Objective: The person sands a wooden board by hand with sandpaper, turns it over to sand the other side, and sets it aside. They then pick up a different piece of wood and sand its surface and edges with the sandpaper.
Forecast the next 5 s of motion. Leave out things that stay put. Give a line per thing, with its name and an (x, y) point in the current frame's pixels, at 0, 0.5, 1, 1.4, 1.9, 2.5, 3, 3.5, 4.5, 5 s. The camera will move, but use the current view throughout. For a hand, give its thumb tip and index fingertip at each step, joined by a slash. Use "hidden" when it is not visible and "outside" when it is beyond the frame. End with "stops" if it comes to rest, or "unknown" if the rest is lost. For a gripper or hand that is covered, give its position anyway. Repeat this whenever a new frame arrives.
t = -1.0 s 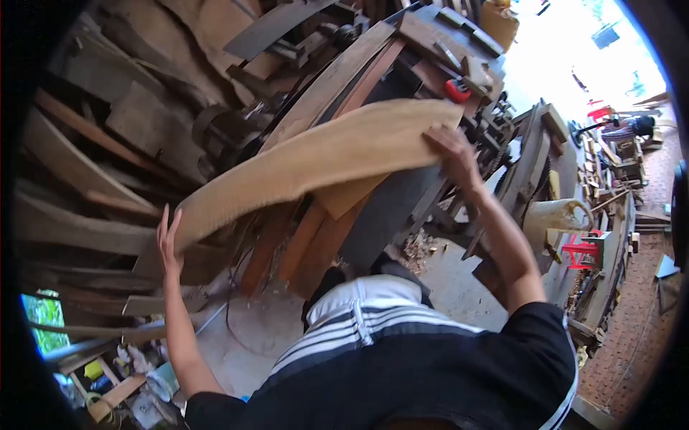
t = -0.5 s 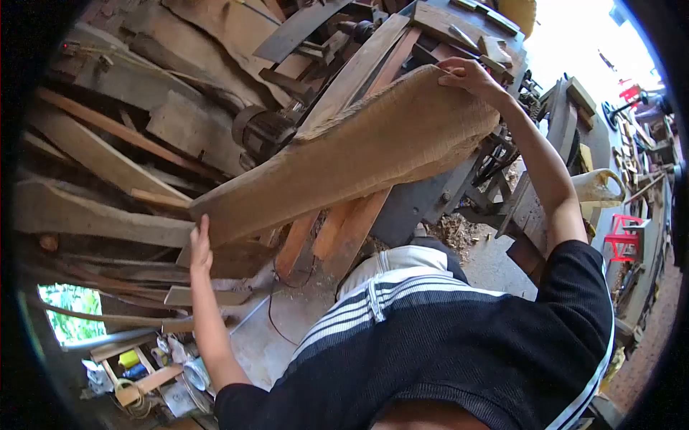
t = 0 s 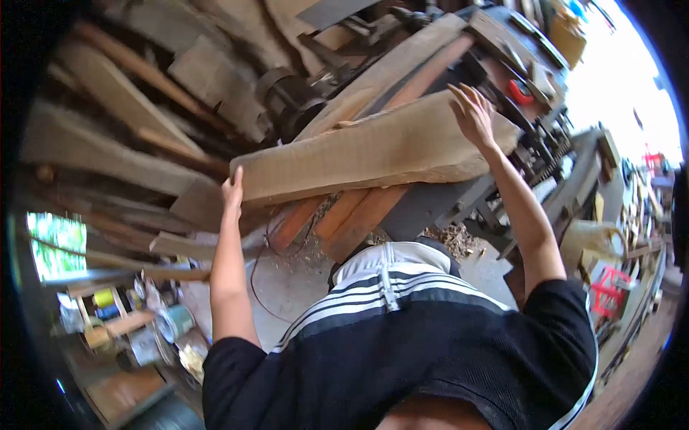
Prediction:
wide light wooden board: (371, 150) (372, 153) (376, 153) (377, 154) (374, 162) (380, 166) (384, 164) (367, 177) (361, 196) (362, 195)
dark curled sandpaper sheet: (473, 71) (473, 71) (473, 71) (473, 71) (473, 71) (473, 71) (472, 61) (453, 95) (359, 186) (400, 155)
left hand: (240, 166)/(240, 175) (237, 166)/(235, 176) (236, 167)/(234, 175) (235, 167)/(233, 178) (240, 214)/(240, 218) (250, 248)/(253, 253) (257, 260)/(256, 263) (265, 269)/(262, 275) (272, 272)/(284, 263) (267, 277)/(282, 261)
right hand: (453, 104)/(452, 87) (447, 119)/(448, 103) (448, 119)/(451, 104) (449, 120)/(452, 105) (446, 114)/(445, 99) (441, 103)/(437, 92) (478, 64)/(481, 59) (471, 98)/(464, 76) (379, 197)/(360, 178) (391, 184)/(383, 165)

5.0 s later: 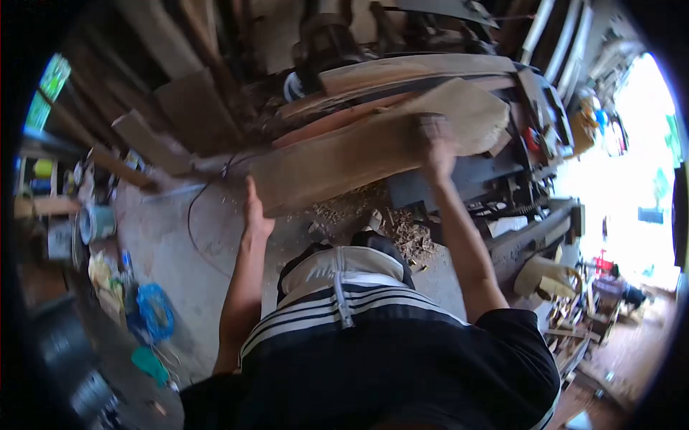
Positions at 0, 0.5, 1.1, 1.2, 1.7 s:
wide light wooden board: (371, 148) (383, 142) (408, 135) stops
dark curled sandpaper sheet: (430, 128) (470, 98) (506, 106) stops
left hand: (249, 178)/(268, 172) (241, 186)/(260, 177) (266, 223)/(286, 214) (274, 222)/(293, 216) (299, 209)/(308, 214)
right hand: (417, 144)/(418, 125) (463, 111)/(468, 95) (435, 226)/(430, 224) (442, 228)/(434, 229) (451, 282)/(441, 286)

